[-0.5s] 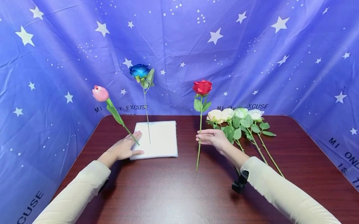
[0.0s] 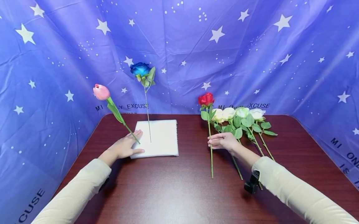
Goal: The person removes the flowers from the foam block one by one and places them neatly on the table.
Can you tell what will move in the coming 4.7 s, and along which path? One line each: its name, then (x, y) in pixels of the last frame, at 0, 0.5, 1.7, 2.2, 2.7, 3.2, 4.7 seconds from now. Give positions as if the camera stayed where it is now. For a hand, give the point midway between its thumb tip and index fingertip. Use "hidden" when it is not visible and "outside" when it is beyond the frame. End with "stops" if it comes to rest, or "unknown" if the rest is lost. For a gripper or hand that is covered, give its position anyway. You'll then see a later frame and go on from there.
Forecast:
red rose: (209, 126) (211, 135) stops
right hand: (212, 141) (216, 147) (220, 147) (218, 140) (198, 132) (172, 127) (150, 126)

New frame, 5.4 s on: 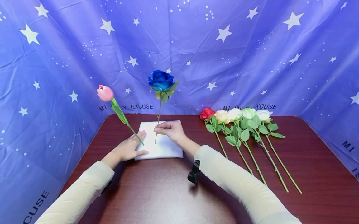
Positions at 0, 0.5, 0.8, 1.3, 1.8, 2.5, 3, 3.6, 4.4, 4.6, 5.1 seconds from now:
blue rose: (160, 103) (157, 103) (159, 103) (161, 101) (163, 100) (168, 96) (178, 97) (184, 113) (198, 128) (201, 131) (205, 142)
right hand: (157, 129) (156, 128) (157, 126) (157, 124) (159, 121) (162, 117) (175, 117) (185, 130) (201, 143) (204, 146) (210, 156)

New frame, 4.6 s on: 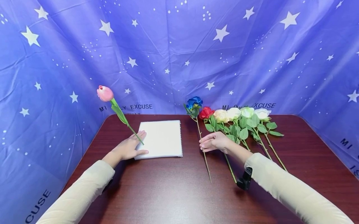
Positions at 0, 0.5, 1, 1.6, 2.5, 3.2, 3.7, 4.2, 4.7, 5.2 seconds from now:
blue rose: (199, 130) (203, 141) (207, 141) (213, 139) (207, 137) stops
pink tulip: (118, 111) (118, 111) (118, 111) (118, 111) (118, 111) (118, 111) (118, 111) (118, 111) (124, 115) (148, 115)
right hand: (203, 145) (209, 155) (212, 153) (218, 151) (209, 139) (170, 126) (145, 125) (132, 131) (136, 134) (145, 133)

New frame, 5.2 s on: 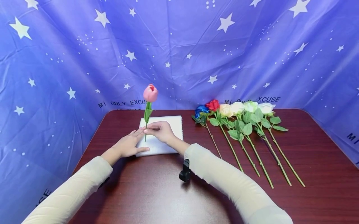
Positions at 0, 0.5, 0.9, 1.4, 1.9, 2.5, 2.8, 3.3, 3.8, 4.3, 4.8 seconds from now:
pink tulip: (148, 111) (154, 111) (155, 106) (172, 98) (186, 97) (193, 109) (196, 113) (195, 124) (196, 132) (196, 138) (196, 138)
right hand: (146, 130) (148, 129) (149, 123) (165, 118) (181, 118) (193, 127) (197, 130) (199, 136) (199, 143) stops

